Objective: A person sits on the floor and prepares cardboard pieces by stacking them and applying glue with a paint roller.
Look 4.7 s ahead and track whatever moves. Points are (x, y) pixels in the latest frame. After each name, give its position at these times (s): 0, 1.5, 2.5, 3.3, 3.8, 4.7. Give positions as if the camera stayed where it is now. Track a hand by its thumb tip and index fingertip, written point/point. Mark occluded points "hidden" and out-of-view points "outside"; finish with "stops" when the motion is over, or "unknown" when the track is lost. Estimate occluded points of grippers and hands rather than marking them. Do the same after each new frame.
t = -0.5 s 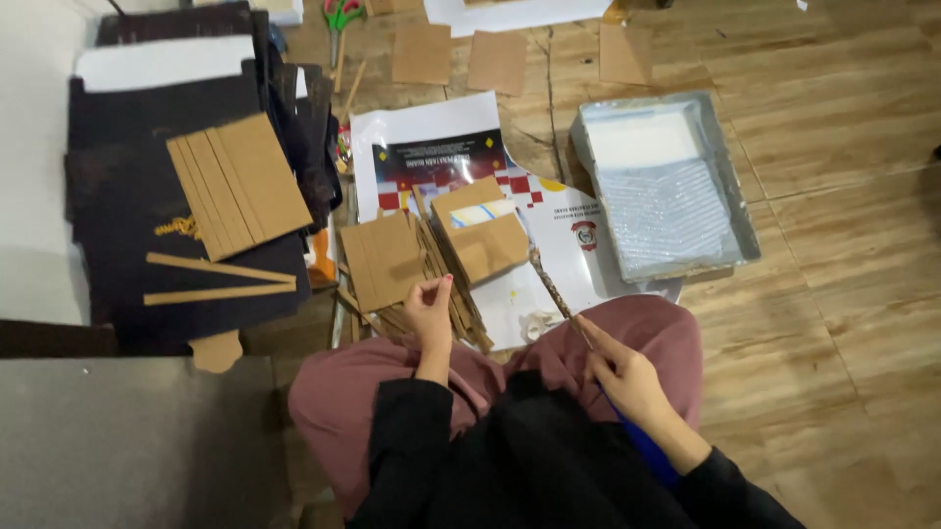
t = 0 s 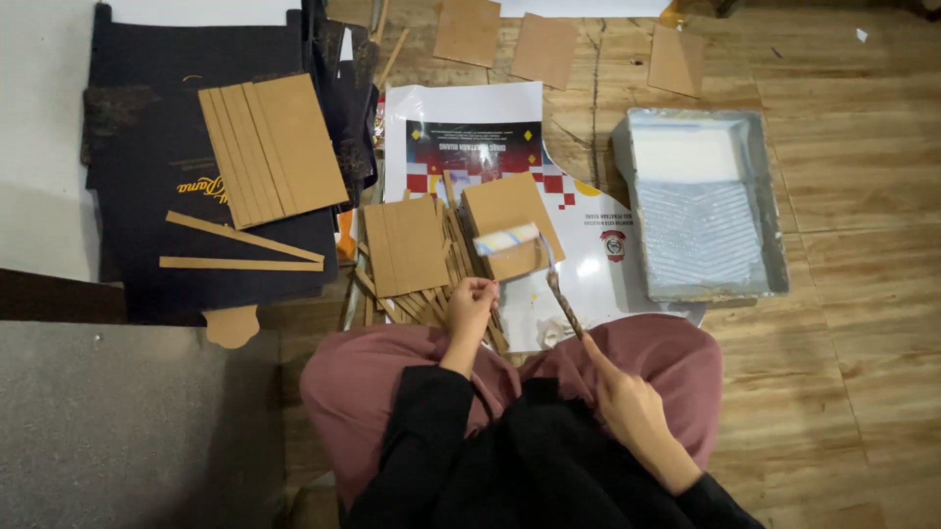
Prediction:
paint roller with blue handle: (573, 323) (626, 355) (626, 339) (624, 353) (589, 360) (582, 255)
left hand: (493, 282)/(493, 291) (442, 273)/(444, 276) (500, 286)/(495, 286) (469, 275)/(470, 277) (422, 278)/(433, 271) (432, 272)/(439, 265)
right hand: (603, 382)/(589, 334) (669, 431)/(648, 375) (663, 415)/(638, 361) (679, 442)/(647, 380) (640, 443)/(612, 380) (610, 314)/(591, 268)

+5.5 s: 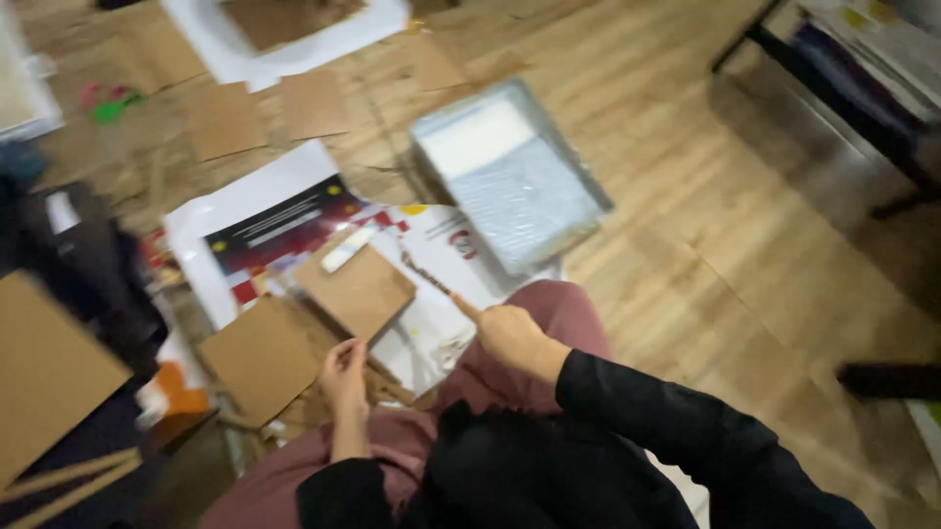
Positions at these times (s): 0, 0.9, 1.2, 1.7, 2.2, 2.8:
paint roller with blue handle: (445, 291) (572, 225) (566, 230) (566, 230) (566, 230) hidden
plain brown cardboard sheet: (356, 282) (356, 282) (356, 282) (349, 277) (349, 268) (372, 59)
left hand: (360, 343)/(351, 340) (364, 333)/(350, 323) (370, 334)/(353, 323) (371, 338)/(349, 324) (368, 334)/(352, 319) (342, 318)/(340, 310)
right hand: (485, 328)/(457, 294) (589, 240)/(591, 231) (463, 263)/(451, 253) (415, 281)/(412, 272) (418, 275)/(417, 269) (445, 93)/(446, 97)

